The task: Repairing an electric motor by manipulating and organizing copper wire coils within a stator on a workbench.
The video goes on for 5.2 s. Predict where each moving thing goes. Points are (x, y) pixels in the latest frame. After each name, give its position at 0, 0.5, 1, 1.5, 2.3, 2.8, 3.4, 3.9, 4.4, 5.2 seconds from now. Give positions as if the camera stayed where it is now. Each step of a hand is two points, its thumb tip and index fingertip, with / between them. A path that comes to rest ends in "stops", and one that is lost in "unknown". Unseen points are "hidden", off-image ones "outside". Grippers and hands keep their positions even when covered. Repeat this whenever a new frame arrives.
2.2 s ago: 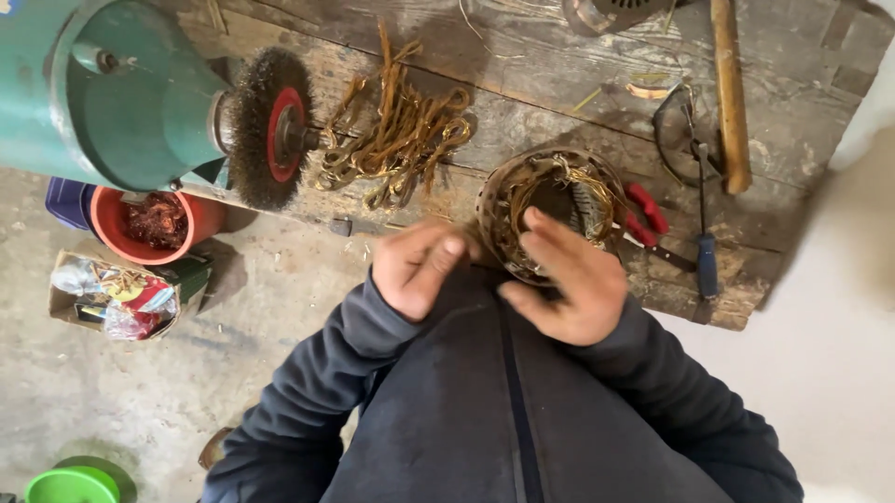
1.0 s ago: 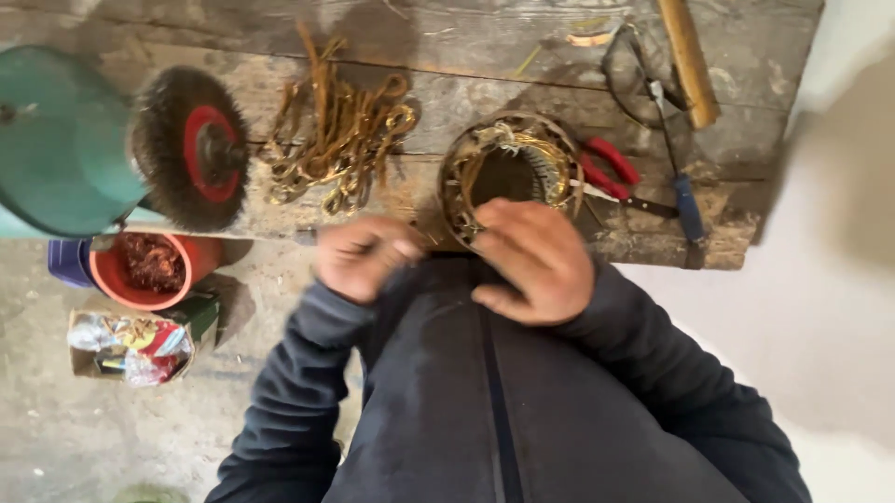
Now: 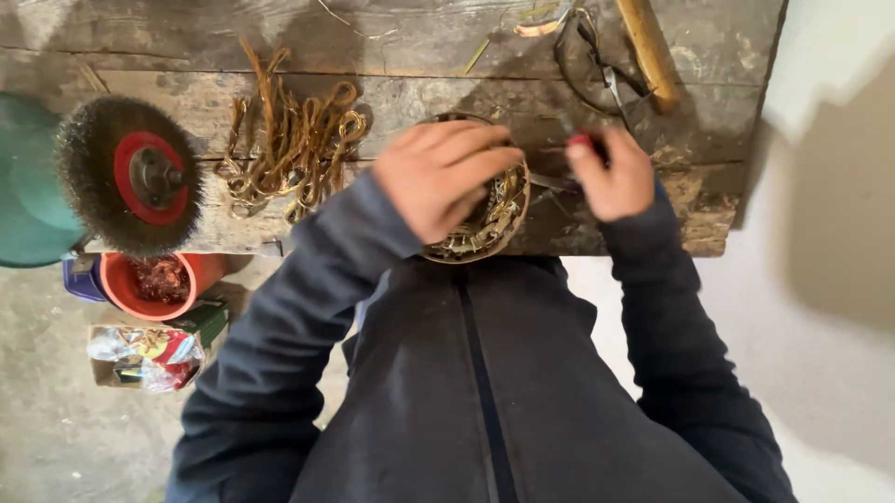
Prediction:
red-handled pliers: (580, 142) (611, 209) (556, 224) (538, 229) (532, 248) (549, 224) (537, 255) (577, 232) (515, 143) (472, 154)
round motor stator with copper windings: (459, 189) (458, 177) (464, 179) (463, 180) (460, 188) (459, 181) (457, 189) (450, 194) (449, 216) (449, 216)
copper wire bundle: (479, 145) (478, 148) (490, 155) (485, 155) (482, 164) (483, 172) (476, 174) (438, 209) (399, 244) (386, 235)
left hand: (476, 171)/(509, 136) (485, 238)/(479, 189) (500, 196)/(476, 189) (500, 203)/(480, 185) (494, 197)/(476, 181) (491, 193)/(478, 181) (482, 189)/(476, 165) (481, 188)/(485, 180) (400, 189)/(420, 208) (405, 198)/(420, 189)
right hand: (568, 153)/(589, 134) (588, 250)/(587, 197) (583, 241)/(582, 185) (572, 243)/(564, 222) (545, 290)/(529, 242) (572, 230)/(556, 185) (532, 265)/(531, 224) (565, 276)/(557, 212) (557, 151)/(522, 93) (493, 142)/(477, 108)

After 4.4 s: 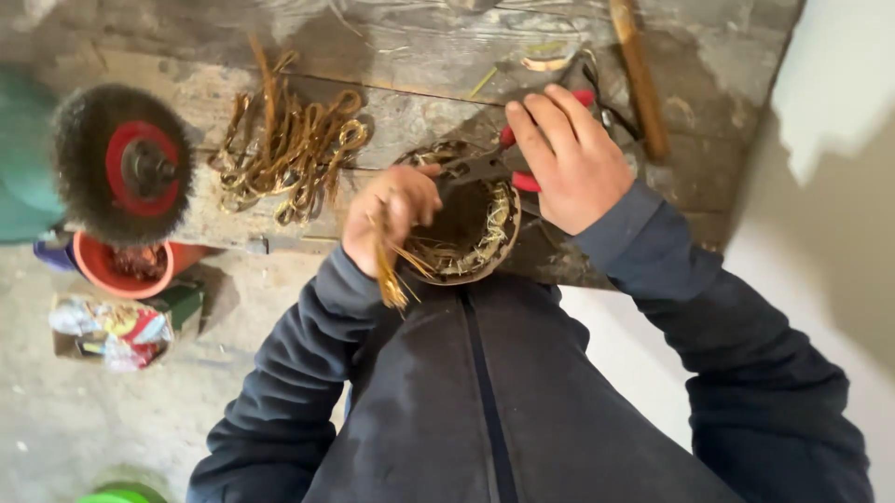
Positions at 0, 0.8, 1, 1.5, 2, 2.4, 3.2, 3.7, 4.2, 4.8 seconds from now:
red-handled pliers: (506, 156) (471, 162) (469, 160) (454, 156) (440, 157) (455, 140) (429, 148) (424, 157) (436, 160) (450, 147)
copper wire bundle: (385, 245) (376, 233) (347, 215) (321, 204) (310, 182) (328, 134) (363, 175) (320, 164) (335, 149) (327, 116)
left hand: (391, 188)/(409, 210) (395, 196)/(411, 191) (373, 167)/(388, 177) (353, 173)/(383, 196) (341, 156)/(375, 185) (347, 113)/(379, 143) (361, 117)/(397, 142) (352, 146)/(393, 156) (344, 122)/(387, 151) (354, 107)/(385, 119)
right hand: (546, 168)/(516, 109) (485, 153)/(472, 119) (485, 158)/(474, 122) (497, 149)/(477, 117) (488, 148)/(457, 119) (484, 128)/(458, 81) (468, 130)/(418, 103) (460, 133)/(413, 109) (491, 156)/(453, 132) (500, 150)/(453, 138)

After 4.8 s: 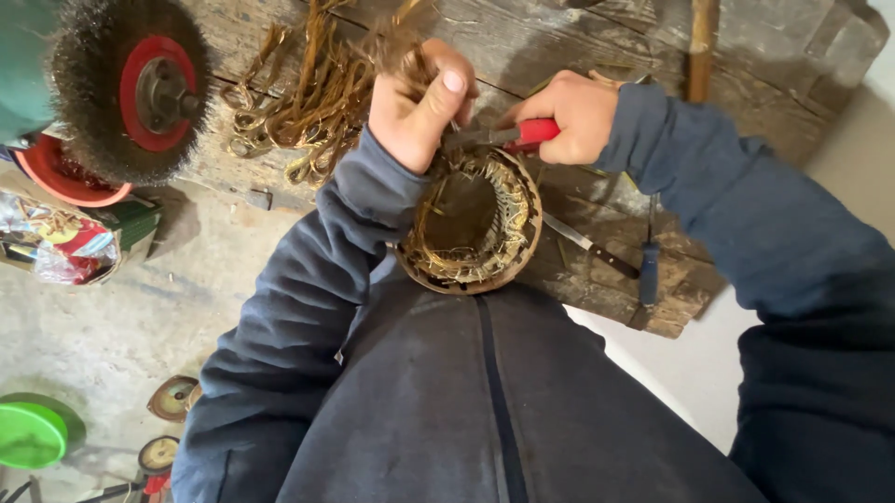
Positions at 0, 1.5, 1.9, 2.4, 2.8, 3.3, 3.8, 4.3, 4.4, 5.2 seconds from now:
red-handled pliers: (515, 134) (498, 128) (544, 208) (604, 221) (597, 207) (689, 332) stops
copper wire bundle: (408, 70) (348, 68) (378, 202) (379, 170) (413, 180) (529, 254) (570, 227) (535, 224) (535, 232) (539, 251)
left hand: (449, 67)/(461, 88) (379, 48)/(421, 74) (458, 163)/(464, 185) (353, 137)/(410, 165) (412, 156)/(454, 188) (533, 205)/(557, 236) (544, 238)/(569, 215) (516, 243)/(538, 200) (514, 247)/(532, 208) (511, 281)/(506, 232)
right hand: (549, 149)/(504, 126) (532, 146)/(516, 128) (565, 212)/(529, 166) (593, 229)/(601, 188) (578, 207)/(603, 194) (506, 296)/(517, 282) (535, 252)/(544, 243) (525, 254)/(528, 244) (524, 260)/(528, 251) (511, 267)/(520, 252)

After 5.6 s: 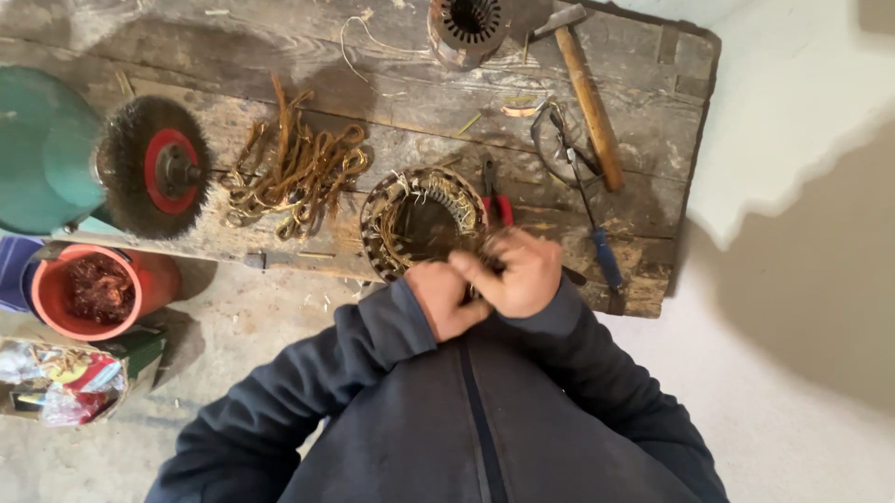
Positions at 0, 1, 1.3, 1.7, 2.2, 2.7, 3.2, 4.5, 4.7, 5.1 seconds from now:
round motor stator with copper windings: (424, 228) (424, 228) (424, 228) (424, 228) (424, 228) (424, 228) (424, 228) (424, 228) (454, 220) (449, 227)
copper wire bundle: (482, 265) (491, 273) (502, 234) (486, 279) (504, 262) (495, 272) (441, 257) (312, 155) (343, 142) hidden
copper wire bundle: hidden hidden hidden hidden hidden hidden hidden (421, 221) (421, 221) (430, 245)
left hand: (481, 306)/(460, 285) (475, 323)/(486, 330) (459, 263)/(470, 240) (464, 315)/(467, 310) (458, 290)/(446, 263) (471, 306)/(468, 277) (396, 277)/(406, 269) (322, 191)/(270, 132) (349, 189)/(324, 141) (420, 243)/(422, 233)
right hand: (458, 261)/(473, 250) (495, 292)/(484, 287) (516, 185)/(502, 232) (510, 273)/(488, 292) (512, 249)/(491, 270) (495, 281)/(485, 298) (447, 209)/(455, 253) (481, 263)/(498, 235) (462, 269)/(474, 230) (441, 254)/(462, 255)

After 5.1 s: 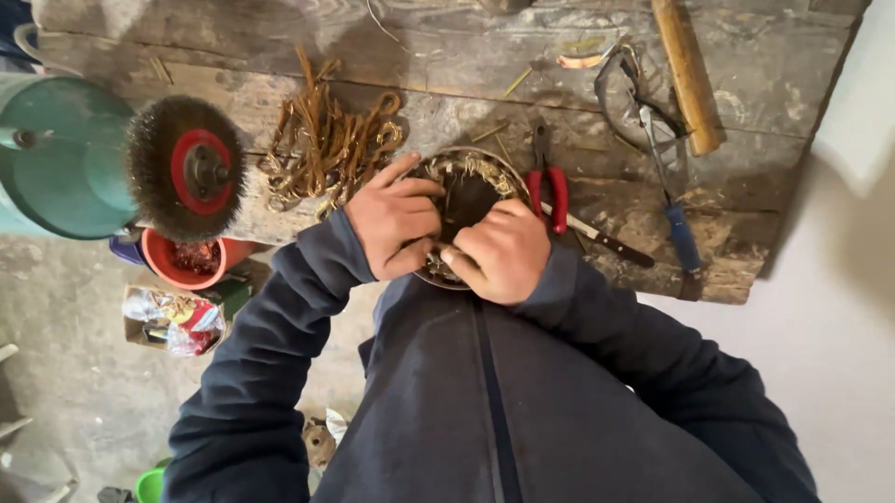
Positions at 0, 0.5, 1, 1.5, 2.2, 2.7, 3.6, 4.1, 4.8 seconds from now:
red-handled pliers: (547, 182) (547, 182) (547, 182) (552, 165) (613, 194) (563, 173) (542, 185) (553, 163) (580, 186)
round motor stator with copper windings: (463, 217) (472, 220) (480, 218) (464, 201) (460, 201) (456, 196) stops
copper wire bundle: (439, 240) (472, 231) (476, 217) (478, 206) (475, 188) (483, 177) (479, 189) (474, 177) (415, 169)
left hand: (425, 244)/(426, 234) (467, 240)/(456, 234) (487, 226)/(517, 195) (474, 216)/(468, 213) (493, 194)/(476, 187) (483, 187)/(461, 196) (479, 204)/(474, 191) (468, 189)/(462, 180) (371, 184)/(385, 185)
right hand: (446, 257)/(469, 256) (482, 240)/(500, 231) (583, 184)/(600, 152) (548, 206)/(571, 140) (592, 228)/(586, 213) (592, 172)/(590, 116) (557, 186)/(561, 151) (573, 160)/(566, 98) (580, 199)/(577, 145)

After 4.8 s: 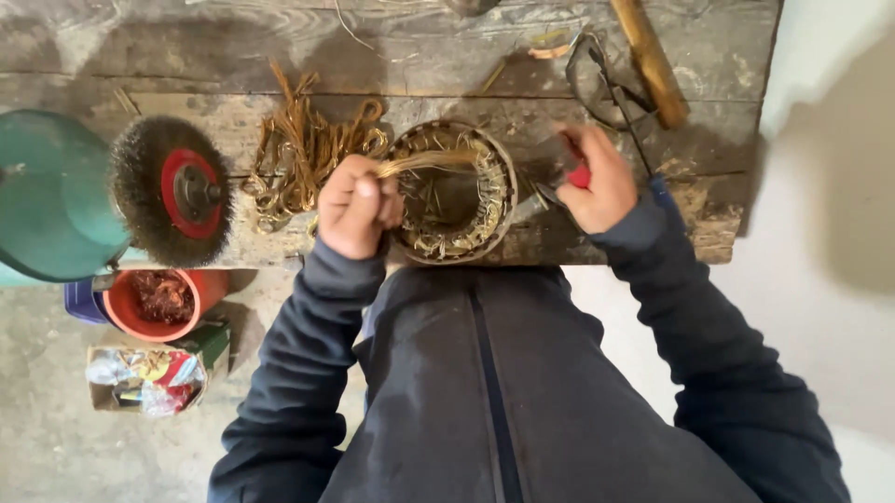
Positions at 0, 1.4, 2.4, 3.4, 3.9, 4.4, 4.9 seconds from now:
red-handled pliers: (566, 168) (570, 220) (550, 219) (524, 224) (523, 244) (555, 239) (549, 177)
round motor stator with copper windings: (446, 191) (457, 173) (466, 172) (462, 167) (470, 173) (450, 166) (450, 166)
copper wire bundle: (406, 165) (443, 140) (385, 160) (409, 145) (417, 147) (394, 149) (450, 202)
left hand: (364, 181)/(378, 182) (401, 227)/(418, 185) (476, 192)/(451, 198) (486, 177)/(457, 203) (494, 172)/(475, 197) (469, 159)/(467, 188) (482, 252)/(456, 257)
right hand: (568, 181)/(560, 127) (560, 256)/(545, 217) (567, 239)/(566, 181) (544, 242)/(547, 218) (534, 278)/(526, 242) (557, 275)/(523, 234) (546, 195)/(565, 139)

